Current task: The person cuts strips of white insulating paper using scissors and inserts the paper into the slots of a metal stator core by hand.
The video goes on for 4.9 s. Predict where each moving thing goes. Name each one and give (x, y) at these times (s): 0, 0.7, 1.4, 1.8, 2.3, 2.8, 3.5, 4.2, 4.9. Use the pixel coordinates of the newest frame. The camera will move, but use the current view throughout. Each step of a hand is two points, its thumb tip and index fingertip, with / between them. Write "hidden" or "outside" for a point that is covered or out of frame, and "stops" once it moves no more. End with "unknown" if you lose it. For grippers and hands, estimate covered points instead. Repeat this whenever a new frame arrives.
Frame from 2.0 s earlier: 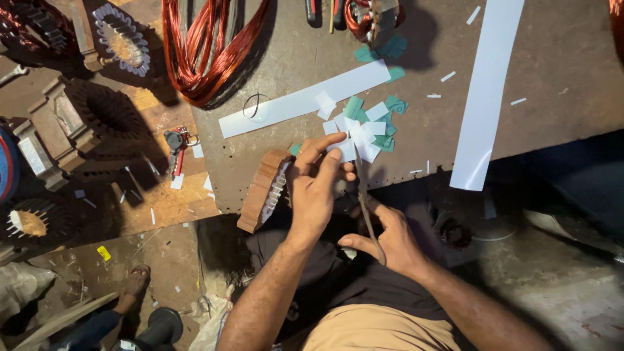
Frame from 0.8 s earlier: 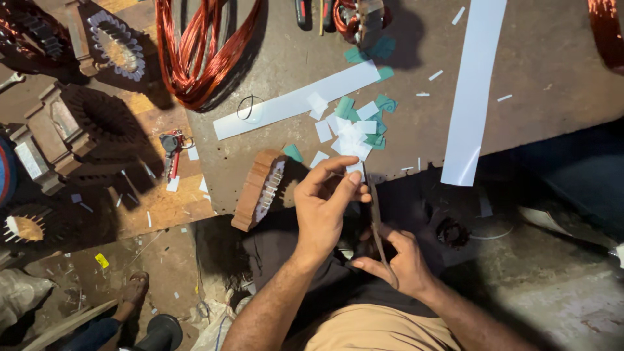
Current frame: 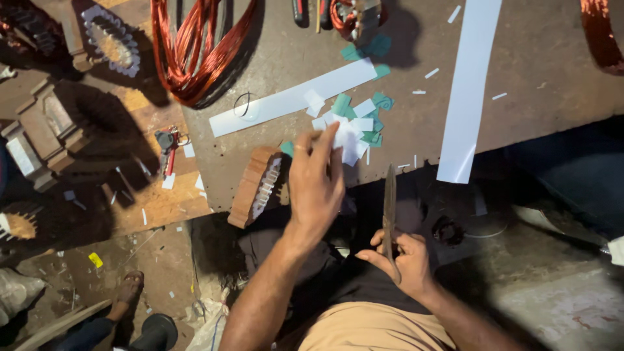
large metal scissors: (389, 222) (399, 214) (404, 206) (419, 200) (388, 187) (390, 197) (396, 204) (381, 256) (375, 261)
long white paper strip: (293, 98) (285, 100) (292, 73) (302, 119) (311, 149) (311, 155) (319, 173) (308, 159) (312, 153)
left hand: (341, 156)/(343, 132) (347, 80)/(340, 63) (374, 76)/(355, 66) (362, 162)/(361, 145) (338, 237)/(331, 229) (340, 218)/(339, 202) (308, 225)/(327, 234) (341, 219)/(333, 192) (346, 220)/(336, 183)
right hand: (362, 255)/(374, 246) (369, 242)/(381, 234) (371, 231)/(382, 226) (381, 226)/(388, 214) (357, 223)/(357, 208) (356, 233)/(360, 218) (361, 243)/(366, 226) (368, 297)/(379, 287) (363, 301)/(376, 289)

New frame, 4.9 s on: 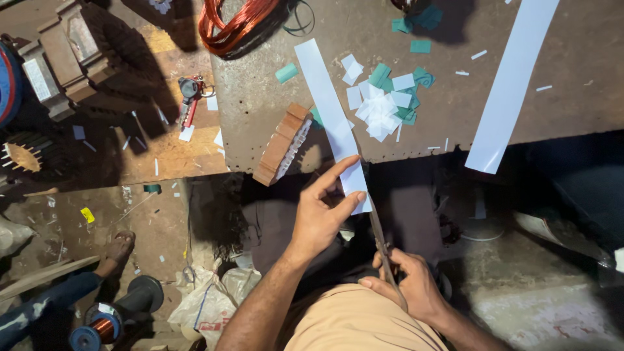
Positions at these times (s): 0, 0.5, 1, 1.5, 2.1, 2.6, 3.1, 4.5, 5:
large metal scissors: (380, 244) (380, 244) (379, 235) (378, 232) (381, 229) (382, 228) (386, 224) (421, 207) (417, 214)
long white paper strip: (335, 125) (334, 129) (339, 141) (342, 149) (351, 169) (357, 178) (368, 197) (356, 164) (354, 168)
left hand: (363, 197)/(357, 158) (363, 200)/(354, 161) (367, 211)/(355, 166) (366, 213)/(356, 166) (367, 211)/(355, 159) (374, 223)/(360, 165) (373, 214)/(361, 161) (370, 217)/(365, 184) (368, 208)/(361, 174)
right hand: (365, 281)/(378, 271) (365, 279)/(380, 272) (364, 274)/(381, 263) (362, 270)/(381, 263) (363, 265)/(371, 252) (365, 264)/(369, 242) (365, 261)/(373, 233) (380, 234)/(385, 219) (377, 243)/(382, 229)

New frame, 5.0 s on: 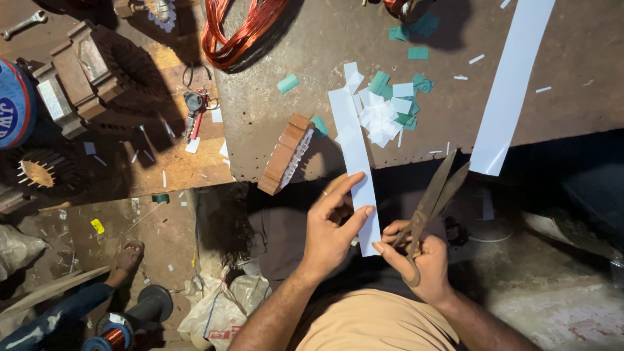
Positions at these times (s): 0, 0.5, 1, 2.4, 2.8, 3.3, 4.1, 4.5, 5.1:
large metal scissors: (421, 216) (547, 213) (541, 159) (384, 241) (385, 235) (386, 234) (390, 232) (391, 228) (393, 223)
long white paper strip: (357, 172) (368, 226) (348, 146) (340, 124) (350, 135) (354, 147) (368, 175) (371, 183) (380, 204)
left hand: (371, 211)/(363, 178) (313, 221)/(234, 172) (366, 214)/(361, 189) (366, 200)/(349, 159) (372, 211)/(358, 171) (377, 225)/(362, 177) (379, 218)/(370, 165) (383, 230)/(372, 171) (384, 218)/(374, 160)
right hand: (382, 246)/(386, 232) (489, 225)/(489, 223) (448, 139)/(498, 98) (369, 281)/(384, 275) (370, 273)/(385, 264) (369, 269)/(385, 261) (369, 270)/(375, 249) (370, 268)/(377, 248) (371, 267)/(377, 238)

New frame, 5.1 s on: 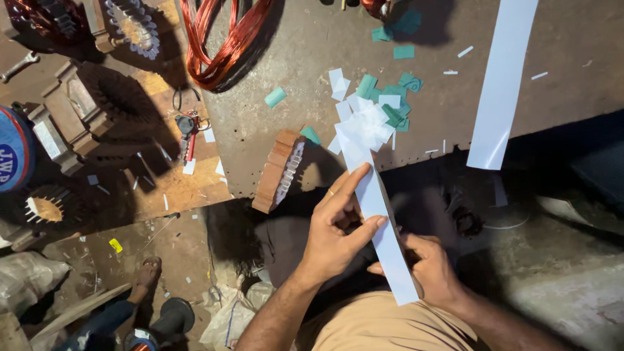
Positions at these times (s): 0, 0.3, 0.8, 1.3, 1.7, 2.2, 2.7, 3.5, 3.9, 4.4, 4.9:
large metal scissors: (395, 226) (396, 226) (395, 224) (402, 229) (454, 216) (447, 197) (398, 241) (395, 242) (405, 234) (398, 239) (388, 250)
long white paper strip: (376, 211) (383, 226) (383, 239) (385, 237) (340, 231) (313, 248) (309, 220) (308, 223) (294, 135) (324, 139) (327, 136)
left hand: (382, 225)/(367, 166) (387, 238)/(370, 173) (379, 221)/(362, 161) (386, 232)/(370, 172) (343, 228)/(308, 176) (386, 231)/(388, 225) (369, 197)/(372, 185) (379, 200)/(380, 184) (392, 208)/(387, 165) (363, 218)/(348, 185) (362, 212)/(350, 177)
right hand: (375, 273)/(380, 243) (376, 269)/(380, 239) (375, 269)/(382, 243) (382, 268)/(384, 248) (412, 260)/(414, 238) (401, 234)/(406, 211) (380, 276)/(390, 269) (372, 272)/(380, 262) (380, 267)/(389, 263) (381, 273)/(392, 269) (375, 292)/(385, 273)

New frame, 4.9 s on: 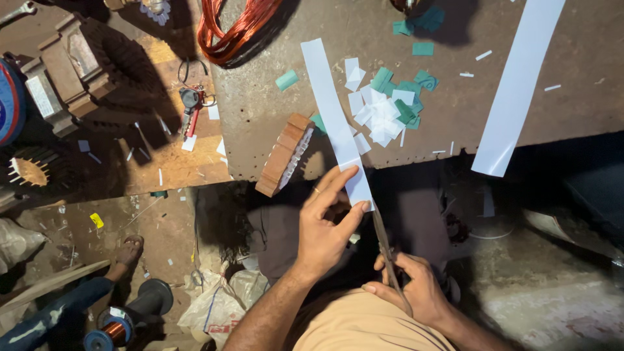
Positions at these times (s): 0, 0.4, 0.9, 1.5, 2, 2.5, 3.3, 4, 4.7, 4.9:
large metal scissors: (384, 247) (383, 246) (382, 243) (384, 237) (387, 237) (391, 247) (390, 233) (392, 232) (393, 229) (394, 227)
long white paper strip: (337, 126) (337, 125) (337, 126) (344, 134) (354, 146) (359, 154) (361, 170) (371, 189) (382, 219) (385, 221)
left hand: (365, 206)/(356, 170) (365, 207)/(355, 169) (365, 207)/(353, 168) (371, 216)/(360, 175) (377, 229)/(364, 182) (373, 210)/(365, 159) (380, 231)/(370, 173) (380, 223)/(371, 165) (384, 219)/(374, 160) (384, 225)/(375, 166)
right hand: (368, 288)/(379, 270) (368, 285)/(380, 272) (369, 283)/(383, 273) (370, 277)/(384, 265) (370, 275)/(385, 260) (370, 274)/(386, 263) (370, 267)/(375, 245) (371, 271)/(378, 247) (371, 272)/(379, 242) (371, 271)/(379, 234)

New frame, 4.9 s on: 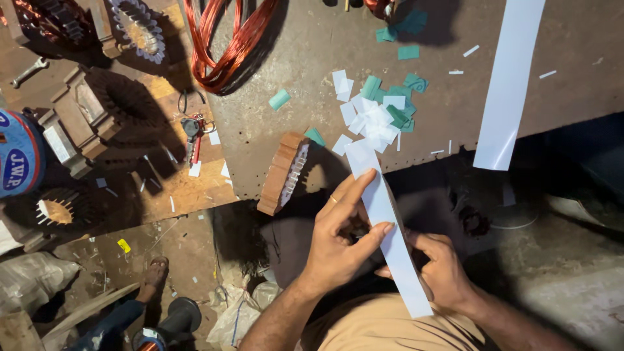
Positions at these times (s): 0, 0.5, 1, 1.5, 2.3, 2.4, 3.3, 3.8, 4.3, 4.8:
large metal scissors: (402, 229) (405, 230) (407, 232) (467, 218) (388, 208) (384, 203) (375, 193) stops
long white paper strip: (387, 226) (394, 239) (392, 238) (341, 251) (303, 201) (303, 197) (299, 187) (304, 189) (305, 183) (310, 180)
left hand: (387, 229)/(371, 172) (394, 244)/(373, 177) (397, 253)/(379, 183) (370, 242)/(347, 190) (359, 159)/(355, 145) (360, 155)/(357, 142) (356, 146)/(353, 136) stops
right hand: (382, 276)/(387, 237) (388, 265)/(391, 243) (395, 261)/(396, 247) (423, 260)/(425, 240) (373, 250)/(383, 231) (367, 243)/(378, 218) (361, 234)/(372, 211) stops

